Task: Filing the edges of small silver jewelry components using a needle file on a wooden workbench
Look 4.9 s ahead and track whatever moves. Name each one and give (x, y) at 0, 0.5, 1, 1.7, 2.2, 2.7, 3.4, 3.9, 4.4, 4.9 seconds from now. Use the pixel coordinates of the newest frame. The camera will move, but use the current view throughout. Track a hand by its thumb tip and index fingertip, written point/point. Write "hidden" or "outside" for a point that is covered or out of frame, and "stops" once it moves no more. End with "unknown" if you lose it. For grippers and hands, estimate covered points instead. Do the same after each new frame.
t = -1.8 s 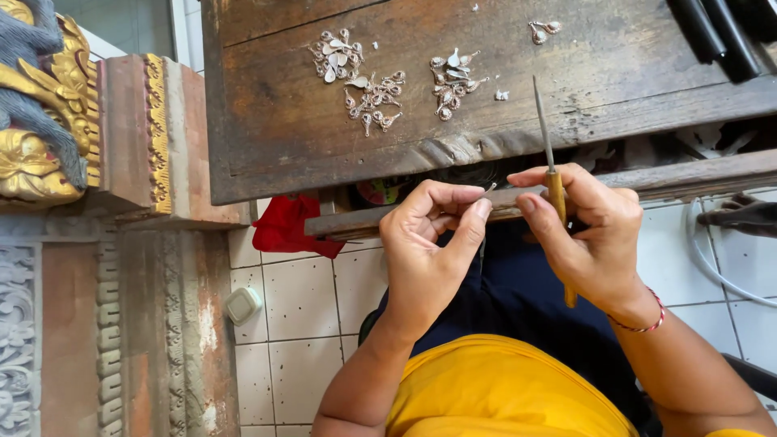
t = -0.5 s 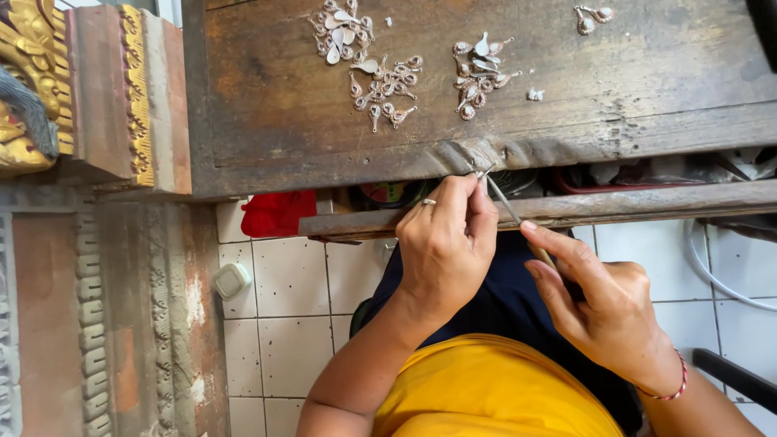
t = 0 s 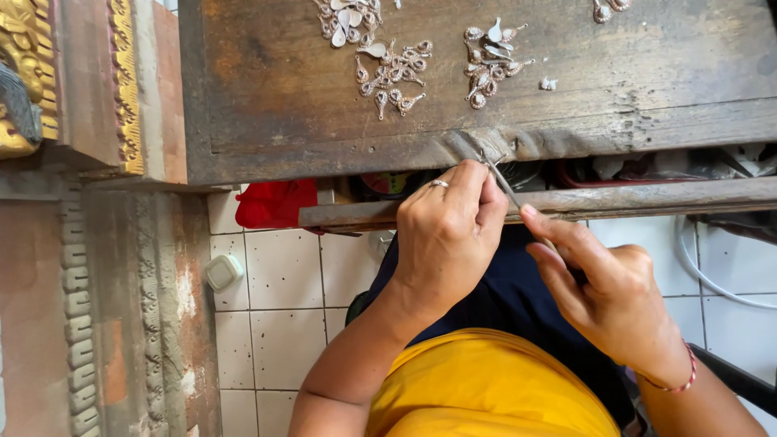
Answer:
needle file with wooden handle: (539, 233) (543, 234) (566, 222) (548, 230) (554, 229) (587, 187) (550, 208) (531, 232) (527, 247) (518, 237)
small silver teardrop jewelry piece: (490, 166) (492, 166) (495, 166) (495, 165) (496, 165) (505, 180) (503, 196) (486, 164) (497, 160) (495, 157)
left hand: (482, 177)/(479, 198) (480, 176)/(480, 197) (485, 176)/(482, 196) (483, 178)/(484, 193) (486, 176)/(485, 193) (499, 193)/(489, 211) (508, 204)/(504, 218) (484, 169)/(485, 181) (492, 167)/(486, 194) (490, 163)/(487, 192)
right hand: (537, 255)/(529, 216) (538, 250)/(530, 210) (557, 231)/(554, 194) (545, 249)/(539, 209) (554, 244)/(542, 210) (555, 194)/(573, 146) (516, 209)/(517, 207) (530, 237)/(528, 201) (529, 250)/(517, 221) (518, 242)/(511, 208)

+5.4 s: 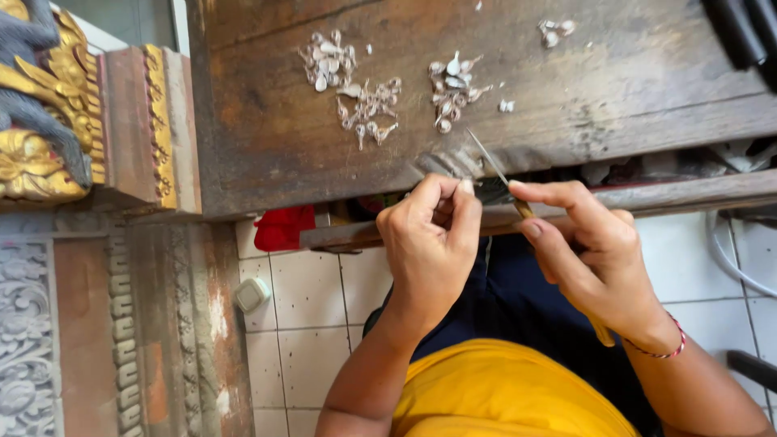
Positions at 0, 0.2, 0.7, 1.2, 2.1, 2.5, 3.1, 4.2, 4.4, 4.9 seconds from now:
needle file with wooden handle: (529, 218) (518, 238) (525, 189) (520, 226) (526, 231) (514, 249) (506, 252) (535, 240) (510, 212) (530, 203)
small silver teardrop jewelry piece: (466, 180) (464, 176) (473, 192) (467, 202) (466, 183) (468, 181) (471, 181) (469, 177) (470, 182) (481, 218)
left hand: (464, 183)/(461, 210) (463, 185)/(460, 211) (471, 208)/(466, 222) (466, 209)/(473, 223) (464, 195)/(465, 202) (464, 185)/(471, 209) (465, 188)/(469, 209) (468, 193)/(464, 208) (462, 196)/(462, 207) (476, 226)/(475, 233)
right hand: (526, 226)/(511, 188) (518, 247)/(505, 216) (496, 199)/(490, 186) (489, 227)/(481, 205) (517, 247)/(520, 202) (517, 259)/(506, 224) (507, 256)/(499, 224) (534, 248)/(518, 215) (505, 231)/(487, 192) (492, 210)/(498, 217)

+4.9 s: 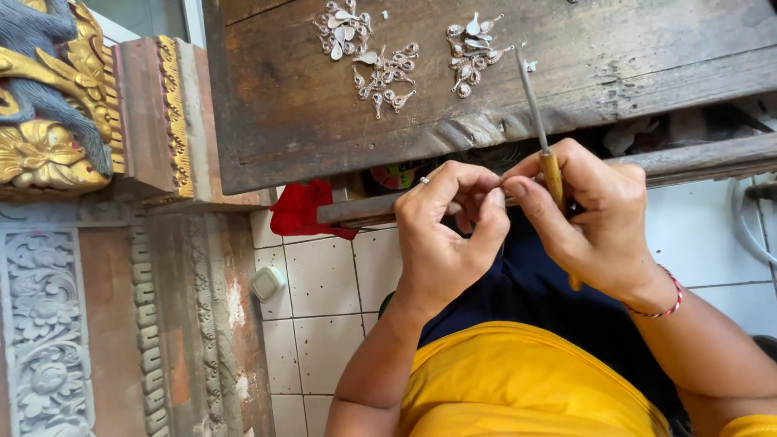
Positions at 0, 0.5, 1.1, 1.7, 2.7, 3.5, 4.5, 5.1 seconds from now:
needle file with wooden handle: (551, 170) (543, 167) (530, 226) (520, 199) (525, 202) (571, 164) (537, 201) (512, 216)
small silver teardrop jewelry piece: (500, 186) (495, 159) (489, 145) (486, 146) (488, 148) (497, 156) (482, 153) (479, 150)
left hand: (496, 192)/(495, 199) (493, 171)/(492, 174) (485, 155)/(482, 172) (483, 156)/(485, 166) (484, 153)/(483, 168) (491, 166)/(484, 180) (481, 158)/(489, 171) (474, 158)/(486, 171)
right hand: (512, 178)/(518, 186) (516, 177)/(528, 137) (533, 233)/(525, 204) (520, 210)/(514, 180) (523, 212)/(514, 181) (539, 174)/(531, 136) (533, 208)/(535, 173) (515, 226)/(509, 197)

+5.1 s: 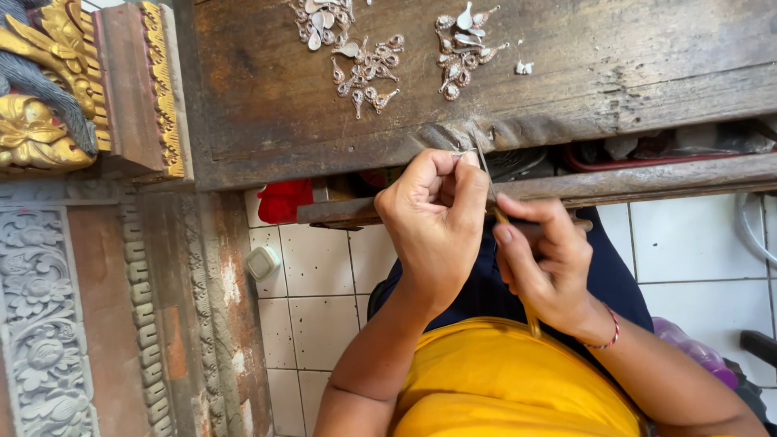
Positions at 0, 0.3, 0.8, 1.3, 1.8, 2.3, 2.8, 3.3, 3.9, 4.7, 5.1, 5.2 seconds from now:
needle file with wooden handle: (501, 221) (496, 234) (538, 209) (514, 233) (512, 231) (548, 206) (515, 212) (530, 231) (514, 181) (512, 220) (522, 217) (545, 241)
left hand: (462, 161)/(474, 176) (461, 162)/(471, 183) (472, 159)/(467, 194) (474, 156)/(472, 188) (474, 154)/(469, 190) (477, 164)/(472, 182) (475, 165)/(470, 188) (470, 168)/(472, 178) (473, 167)/(473, 175) (468, 167)/(469, 183) stops
right hand: (504, 231)/(499, 201) (498, 239)/(494, 206) (536, 218)/(535, 185) (513, 240)/(508, 211) (511, 235)/(508, 205) (540, 215)/(539, 181) (510, 222)/(505, 190) (522, 243)/(513, 207) (507, 202)/(497, 164) (509, 239)/(499, 197) (518, 238)/(508, 200) (533, 256)/(517, 216)

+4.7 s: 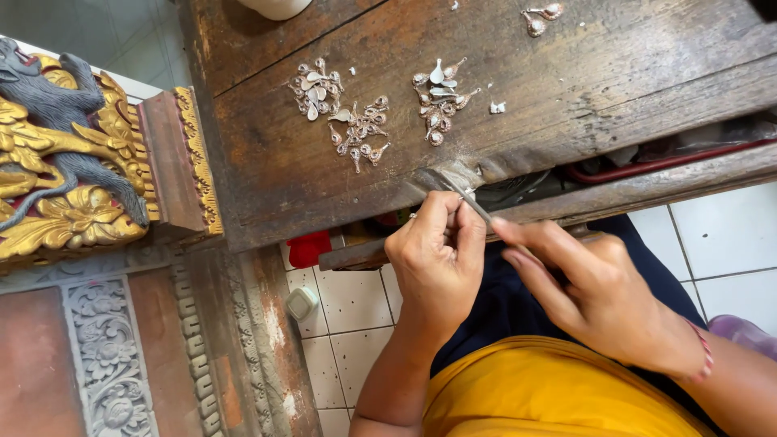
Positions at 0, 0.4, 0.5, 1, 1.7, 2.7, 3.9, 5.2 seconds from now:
needle file with wooden handle: (516, 245) (525, 241) (552, 261) (521, 246) (513, 213) (564, 224) (558, 206) outside
small silver teardrop jewelry piece: (466, 194) (467, 197) (467, 196) (466, 196) (465, 188) (499, 213) (468, 182) (473, 226)
left hand: (463, 203)/(466, 217) (464, 204)/(468, 216) (463, 205)/(468, 215) (464, 204)/(466, 209) (464, 204)/(463, 219) (495, 231)/(488, 219) (467, 195)/(468, 201) (470, 240)/(468, 225)
right hand: (516, 263)/(499, 224) (525, 261)/(509, 227) (543, 278)/(520, 240) (523, 264)/(505, 228) (512, 233)/(494, 192) (524, 228)/(518, 220) (547, 226)/(528, 187) (661, 13)/outside

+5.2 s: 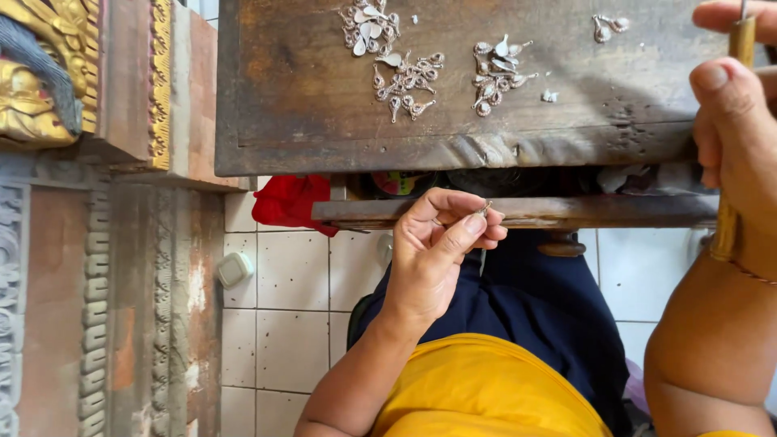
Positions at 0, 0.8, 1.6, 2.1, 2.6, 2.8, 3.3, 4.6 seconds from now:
needle file with wooden handle: (742, 49) (712, 108) (740, 56) (763, 45) (757, 47) (760, 47) (699, 198) (517, 216)
small silver teardrop jewelry piece: (484, 209) (500, 227) (507, 182) (502, 185) (496, 202) (502, 204) (484, 182) (502, 169)
left hand: (479, 221)/(479, 208) (490, 226)/(506, 213) (489, 198)/(505, 168) (482, 200)/(503, 175) (488, 214)/(500, 189) (498, 215)/(505, 198) (482, 190)/(482, 183) (496, 179)/(499, 176)
right hand: (713, 56)/(701, 21) (715, 16)/(700, 117) (698, 50)/(700, 50) (718, 51)/(711, 41) (711, 50)/(711, 34) (715, 49)/(712, 33) (767, 111)/(738, 136) (521, 229)/(517, 198)

